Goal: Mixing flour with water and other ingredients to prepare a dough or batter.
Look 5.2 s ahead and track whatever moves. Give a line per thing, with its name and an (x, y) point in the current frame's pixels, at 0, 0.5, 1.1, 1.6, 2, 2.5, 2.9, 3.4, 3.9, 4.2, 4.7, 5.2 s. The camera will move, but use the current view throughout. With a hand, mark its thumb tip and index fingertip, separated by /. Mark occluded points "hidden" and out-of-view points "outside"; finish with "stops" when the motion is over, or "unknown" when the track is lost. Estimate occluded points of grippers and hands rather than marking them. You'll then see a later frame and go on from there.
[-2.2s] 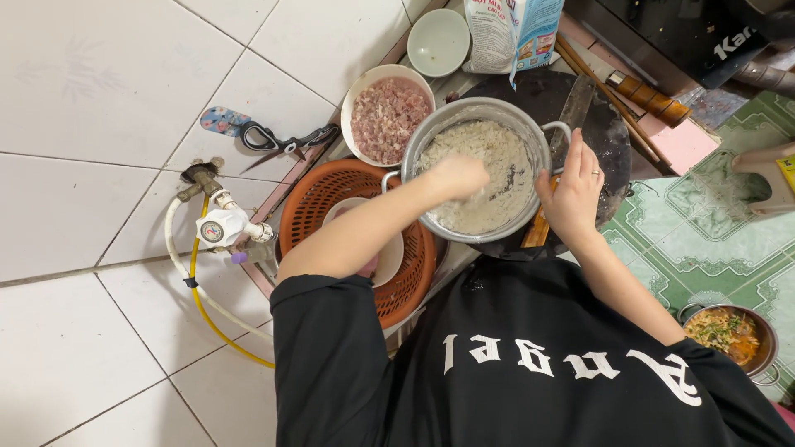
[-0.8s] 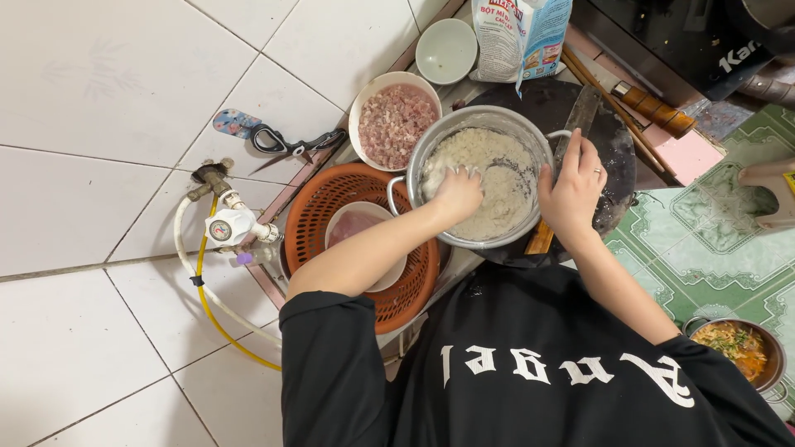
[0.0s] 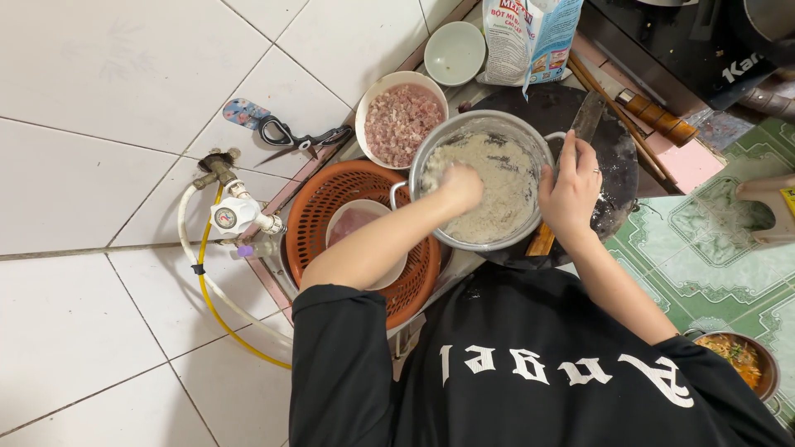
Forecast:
left hand: (471, 195)/(461, 190) (493, 172)/(499, 161) (487, 197)/(475, 203) (504, 182)/(502, 173) (473, 204)/(471, 208) (485, 180)/(489, 179) (456, 198)/(475, 181) (460, 215)/(462, 213) (481, 181)/(498, 169) (486, 198)/(484, 183) (481, 180)/(495, 170) (476, 175)/(499, 156)

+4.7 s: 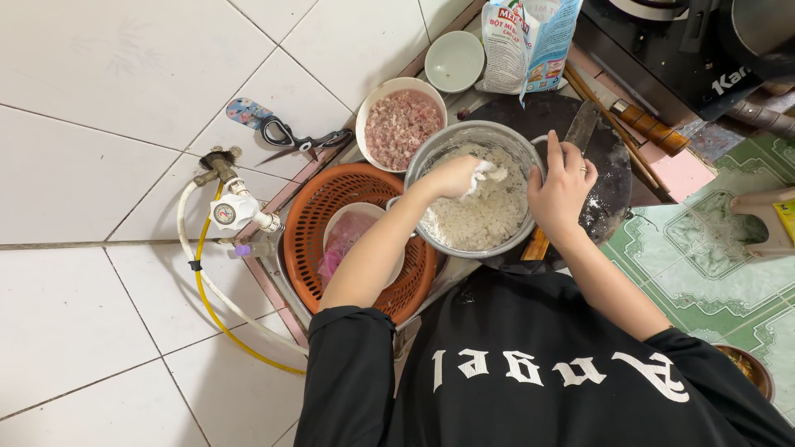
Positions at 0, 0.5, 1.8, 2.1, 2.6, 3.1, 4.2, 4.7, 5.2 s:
crumbly flour dough: (477, 199) (479, 199) (478, 198) (479, 198) (474, 191) (479, 199) (465, 188) (475, 202) (464, 188)
left hand: (477, 183)/(490, 174) (472, 178)/(494, 160) (474, 175)/(482, 157) (481, 177)/(481, 149) (488, 214)/(492, 208) (494, 167)/(490, 166) (481, 228)/(509, 225) (505, 184)/(505, 171) (466, 229)/(493, 231)

